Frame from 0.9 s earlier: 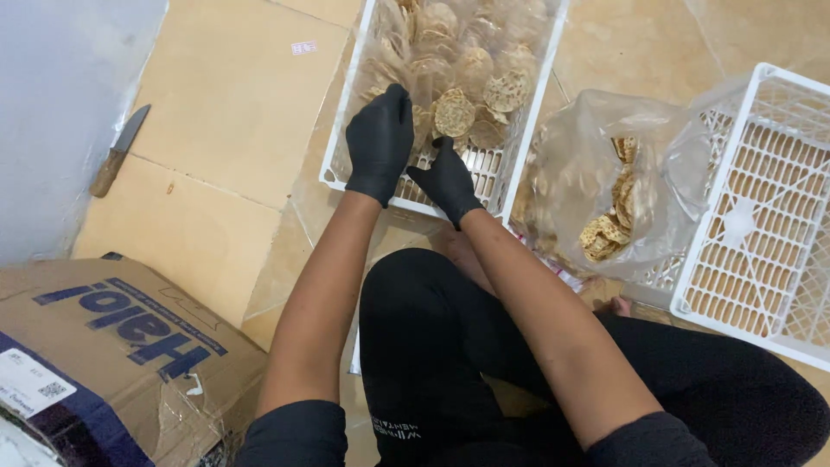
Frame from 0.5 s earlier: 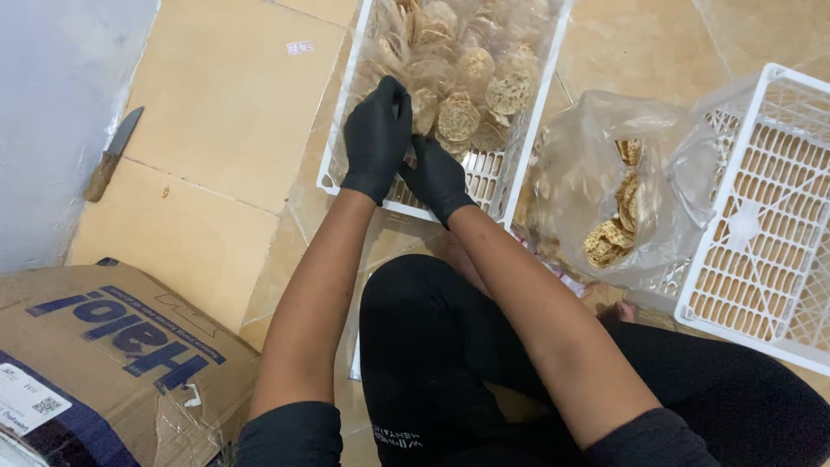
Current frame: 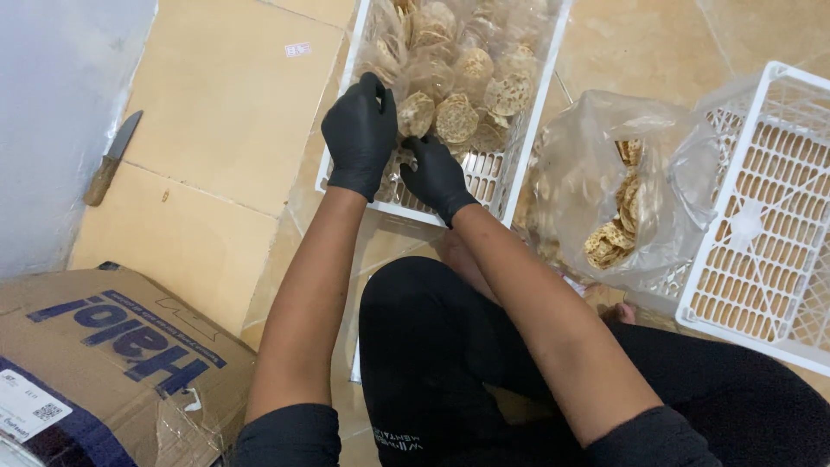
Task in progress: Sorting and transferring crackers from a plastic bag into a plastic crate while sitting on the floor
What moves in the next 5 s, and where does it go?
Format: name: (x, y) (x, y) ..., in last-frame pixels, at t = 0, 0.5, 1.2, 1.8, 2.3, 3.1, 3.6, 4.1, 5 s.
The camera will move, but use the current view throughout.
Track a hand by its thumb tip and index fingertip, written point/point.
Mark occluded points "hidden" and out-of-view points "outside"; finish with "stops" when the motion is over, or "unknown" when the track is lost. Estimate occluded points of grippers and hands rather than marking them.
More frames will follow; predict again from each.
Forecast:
small clear packet of round crackers: (414, 112) (411, 128) stops
small empty clear plastic bag: hidden hidden hidden (560, 266) (584, 281) (663, 282) (677, 259) (695, 254) (663, 247)
left hand: (385, 91)/(378, 100) (529, 125)/(520, 130) (555, 268)/(546, 264) (571, 258)/(553, 245) (575, 270)/(560, 256) (655, 252)/(640, 253) (640, 253)/(630, 251) (633, 243)/(630, 240) (671, 255)/(661, 208)
right hand: (405, 167)/(405, 145) (512, 187)/(503, 179) (620, 293)/(623, 276) (562, 290)/(577, 274) (614, 286)/(622, 280) (724, 247)/(727, 252) (734, 232)/(741, 225) (780, 243)/(780, 229) (680, 252)/(680, 240)

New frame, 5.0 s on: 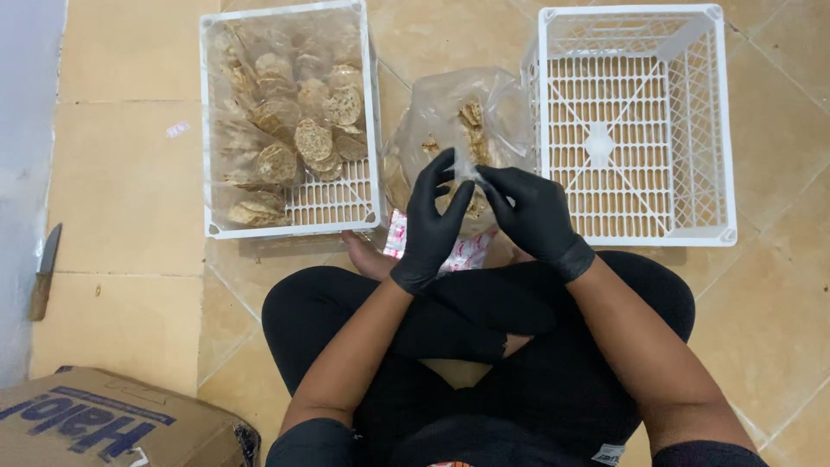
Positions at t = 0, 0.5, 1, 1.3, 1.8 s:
small empty clear plastic bag: (466, 182) (469, 201) (475, 184) (471, 190) (476, 191)
left hand: (471, 186)/(446, 150) (455, 178)/(456, 184) (485, 194)/(465, 178) (477, 199)/(458, 165) (463, 191)/(463, 188)
right hand: (483, 181)/(477, 171) (488, 190)/(481, 192) (485, 186)/(496, 186) (482, 190)/(494, 195) (494, 178)/(487, 170)

